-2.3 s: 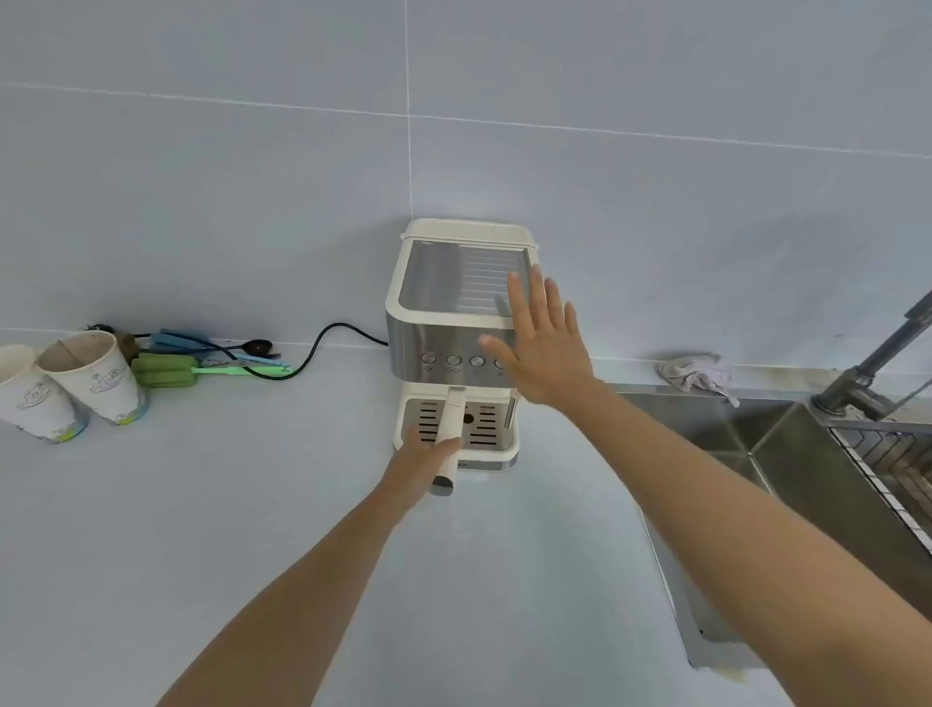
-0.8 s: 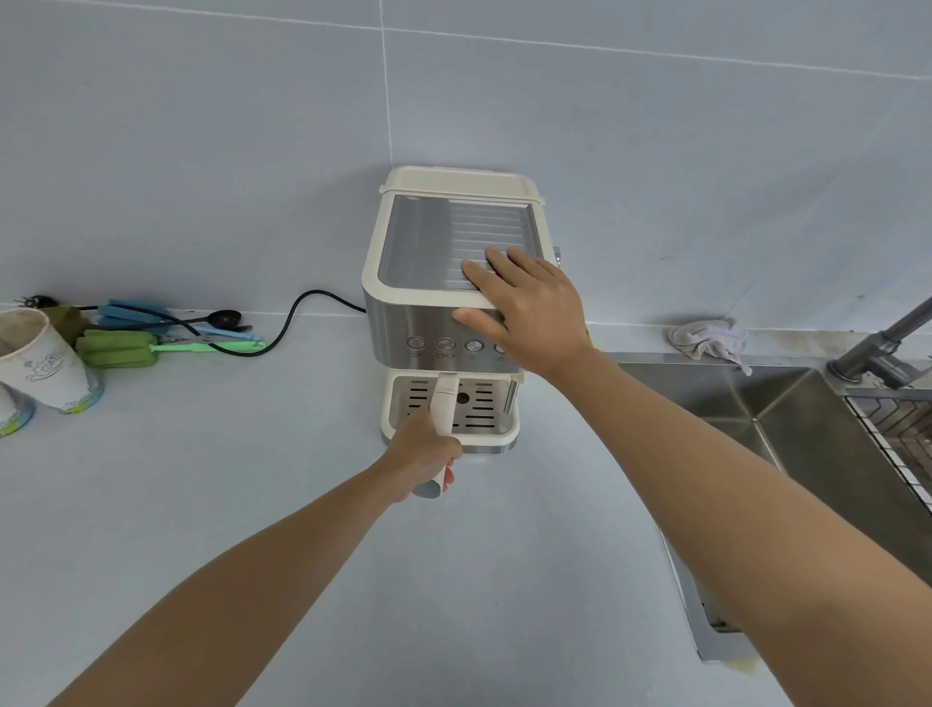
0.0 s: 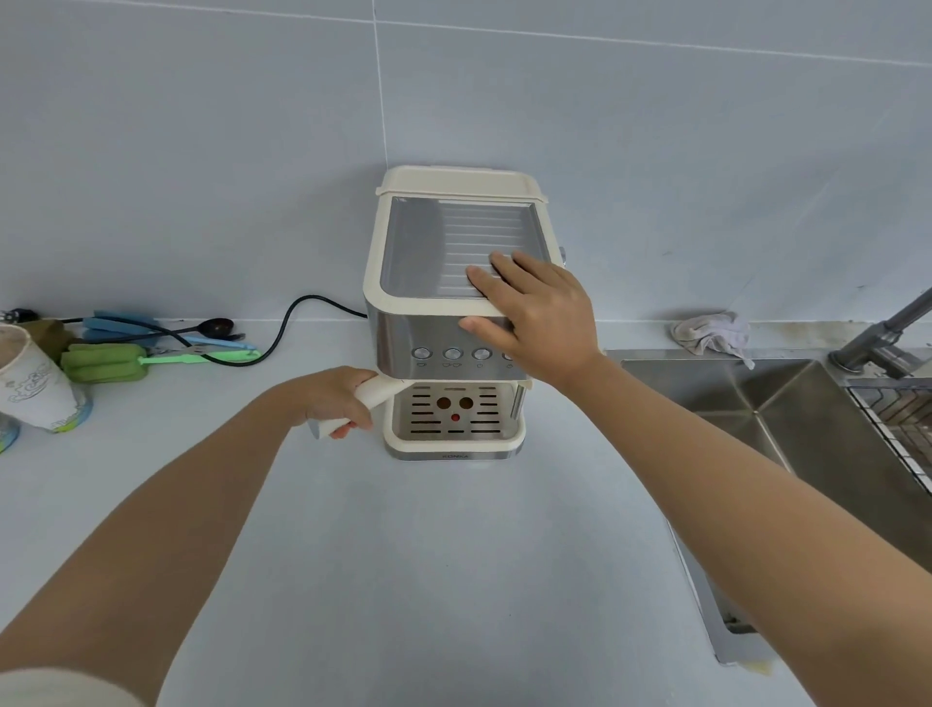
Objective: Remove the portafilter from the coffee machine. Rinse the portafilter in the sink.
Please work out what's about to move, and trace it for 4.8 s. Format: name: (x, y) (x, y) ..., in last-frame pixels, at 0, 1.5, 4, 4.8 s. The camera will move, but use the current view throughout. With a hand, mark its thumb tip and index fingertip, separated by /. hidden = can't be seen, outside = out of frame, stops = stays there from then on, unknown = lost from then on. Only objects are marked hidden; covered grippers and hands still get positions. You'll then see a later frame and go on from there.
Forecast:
portafilter with cream handle: (380, 389) (450, 498) (834, 398) (836, 403)
dark gray faucet lever: (922, 363) (922, 363) outside outside
left hand: (373, 427)/(388, 401) (436, 554)/(436, 536) (832, 447)/(831, 431) (842, 455)/(829, 435)
right hand: (462, 304)/(480, 266) (483, 321)/(506, 254) outside outside/(912, 346)

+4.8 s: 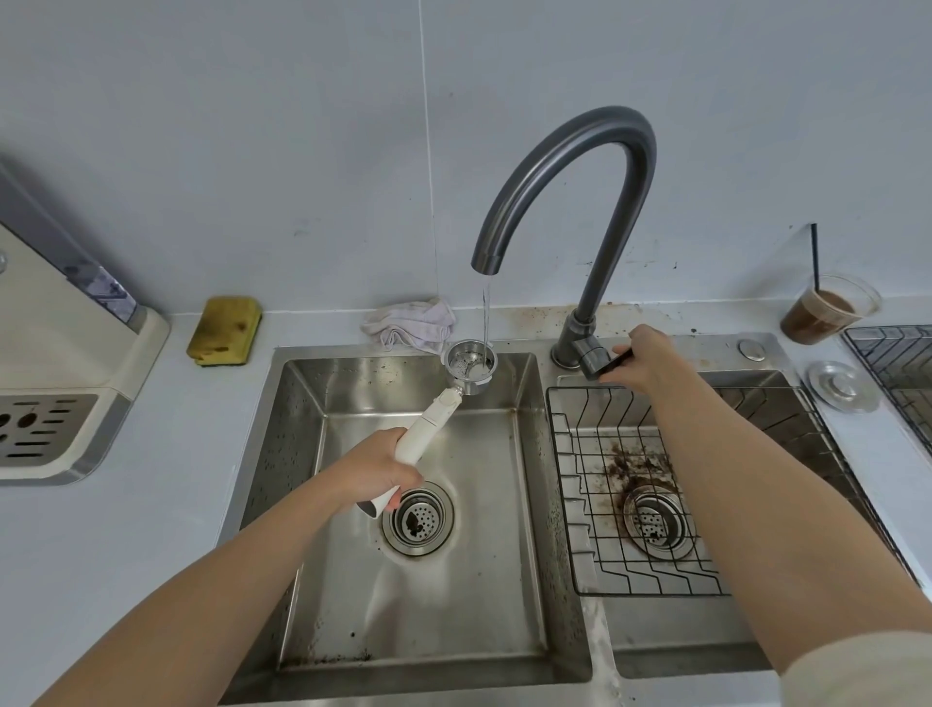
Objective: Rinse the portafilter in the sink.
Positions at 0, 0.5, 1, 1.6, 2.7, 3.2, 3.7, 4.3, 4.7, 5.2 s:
portafilter with cream handle: (431, 420) (433, 422) (430, 445) (460, 441) (435, 384) (411, 379) (406, 418) (444, 429) (459, 409) (453, 394)
left hand: (419, 486)/(418, 460) (422, 489)/(418, 466) (427, 509)/(439, 484) (457, 510)/(458, 488) (415, 429)/(411, 409) (360, 404)/(370, 378) (380, 452)/(376, 447) (436, 488)/(445, 467) (455, 471)/(467, 435) (442, 450)/(445, 426)
right hand: (626, 341)/(613, 340) (516, 408)/(506, 407) (421, 439)/(418, 439) (449, 432)/(452, 434) (421, 396)/(426, 380) (398, 386)/(394, 376) (401, 410)/(401, 417) (437, 411)/(466, 412) (452, 404)/(472, 392) (445, 402)/(454, 384)

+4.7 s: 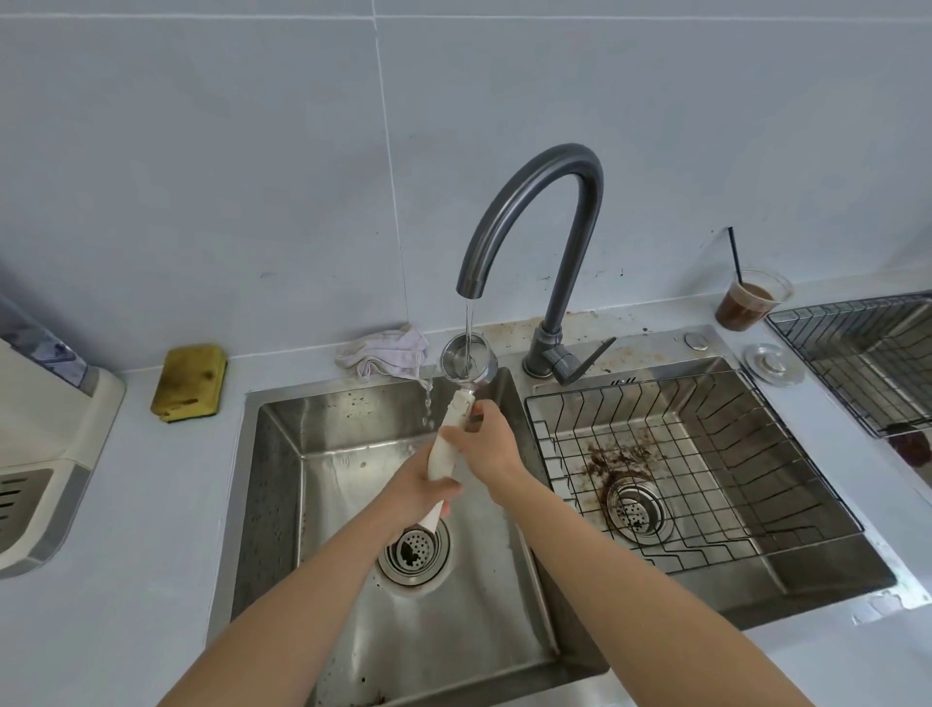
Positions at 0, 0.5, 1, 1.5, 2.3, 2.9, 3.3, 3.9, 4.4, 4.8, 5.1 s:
portafilter with cream handle: (450, 429) (441, 415) (441, 436) (449, 460) (458, 417) (464, 345) (470, 306) (476, 326) (461, 371) (458, 424) (453, 452)
left hand: (454, 490)/(460, 454) (438, 471)/(437, 448) (444, 489)/(450, 463) (459, 522)/(461, 492) (458, 464)/(470, 448) (460, 380)/(477, 379) (461, 335)/(484, 340) (480, 372)/(470, 360) (493, 443)/(489, 418) (478, 501)/(467, 475) (477, 519)/(463, 506)
right hand: (444, 424)/(460, 411) (436, 424)/(441, 405) (442, 421)/(440, 413) (440, 435)/(448, 421) (446, 406)/(450, 388) (454, 328)/(456, 314) (466, 292)/(456, 274) (482, 305)/(462, 292) (458, 355)/(447, 344) (456, 410)/(449, 392) (453, 439)/(448, 423)

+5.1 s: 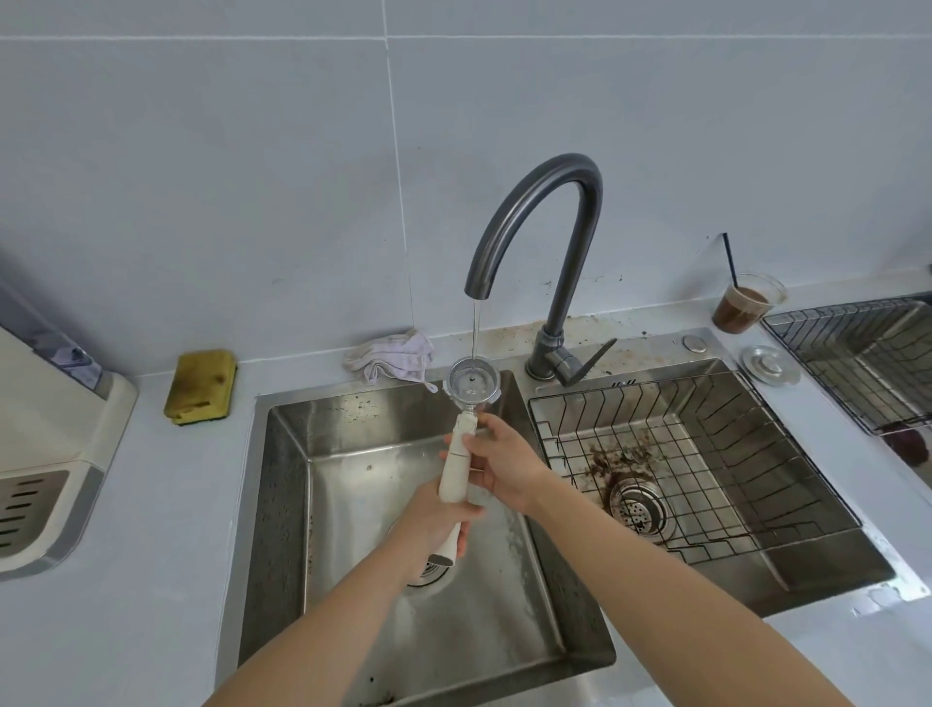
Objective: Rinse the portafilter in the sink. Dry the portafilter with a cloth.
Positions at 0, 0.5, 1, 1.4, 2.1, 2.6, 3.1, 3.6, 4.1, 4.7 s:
portafilter with cream handle: (460, 449) (455, 445) (448, 433) (442, 434) (414, 453) (373, 439) (368, 443) (362, 441) (343, 435) (331, 447)
pale lilac cloth: (390, 356) (390, 356) (390, 356) (390, 356) (390, 356) (390, 356) (390, 356) (390, 356) (390, 356) (364, 360)
left hand: (484, 513)/(472, 500) (467, 516)/(456, 506) (456, 505)/(447, 492) (448, 509)/(440, 496) (403, 523)/(410, 499) (326, 490)/(327, 460) (301, 529)/(304, 489) (296, 546)/(300, 495) (352, 492)/(348, 482) (353, 499)/(337, 491)
right hand: (460, 436)/(455, 421) (499, 410)/(511, 395) (563, 343)/(605, 337) (565, 338)/(589, 330) (398, 449)/(420, 440) (357, 449)/(365, 433) (351, 454)/(350, 442) (344, 449)/(342, 440) (350, 415)/(351, 417) (372, 372)/(350, 341)

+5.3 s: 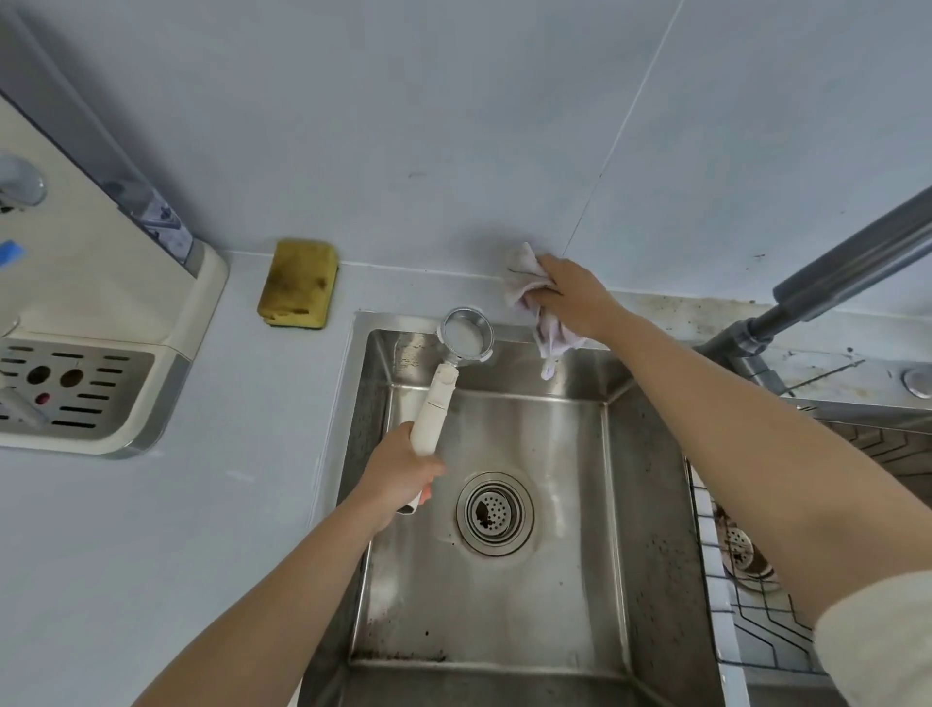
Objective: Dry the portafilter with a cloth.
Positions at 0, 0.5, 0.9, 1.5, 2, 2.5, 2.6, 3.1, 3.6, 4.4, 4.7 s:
portafilter with cream handle: (437, 399) (461, 400) (462, 400) (464, 412) (460, 439) (453, 464) (449, 458) (470, 451) (491, 426) (524, 404) (502, 415)
pale lilac cloth: (539, 302) (538, 352) (578, 422) (563, 438) (591, 385) (541, 402) (536, 407) (606, 452) (587, 443) (499, 440) (586, 443)
left hand: (435, 467)/(434, 450) (439, 464)/(439, 432) (433, 461)/(426, 431) (430, 472)/(418, 430) (432, 506)/(425, 485) (409, 523)/(417, 498) (405, 520)/(414, 492) (437, 525)/(441, 489) (498, 508)/(481, 496) (533, 521)/(539, 486) (527, 486)/(508, 475)
right hand: (536, 290)/(524, 291) (570, 383)/(541, 355) (536, 376)/(531, 370) (529, 367)/(536, 397) (579, 387)/(558, 354) (638, 455)/(593, 439) (630, 461)/(585, 443) (552, 409)/(548, 414) (560, 356)/(544, 382) (497, 445)/(479, 423) (592, 382)/(564, 373)

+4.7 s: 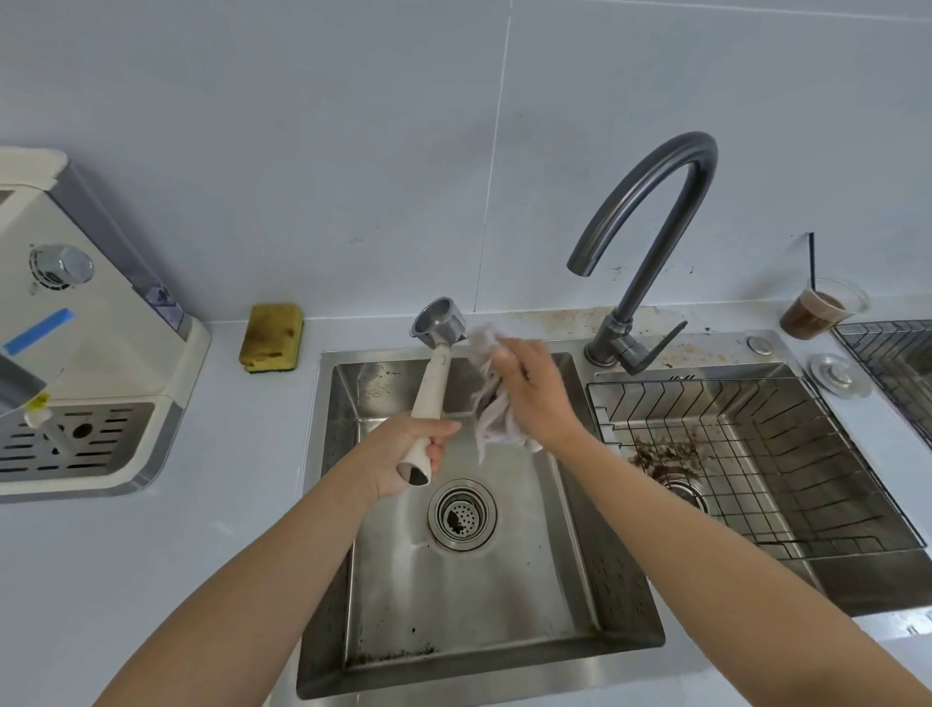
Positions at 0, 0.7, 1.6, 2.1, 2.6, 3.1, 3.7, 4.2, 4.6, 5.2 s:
portafilter with cream handle: (433, 383) (477, 417) (434, 417) (457, 389) (491, 401) (472, 386) (477, 394) (486, 397) (470, 380) (451, 392)
pale lilac cloth: (495, 394) (483, 341) (534, 430) (568, 382) (516, 386) (503, 381) (495, 395) (506, 393) (495, 423) (484, 467)
left hand: (460, 434)/(443, 424) (494, 496)/(487, 469) (379, 410)/(403, 392) (421, 451)/(435, 423) (486, 496)/(478, 472) (480, 458)/(482, 449) (481, 465)/(491, 438) (498, 498)/(488, 370) (504, 492)/(492, 387) (469, 499)/(468, 431)
right hand: (489, 347)/(474, 350) (476, 358)/(477, 339) (486, 392)/(482, 405) (552, 314)/(529, 333) (566, 322)/(498, 325) (543, 355)/(494, 356) (467, 368)/(463, 381) (472, 375)/(475, 384) (459, 414)/(456, 415) (447, 465)/(437, 457)

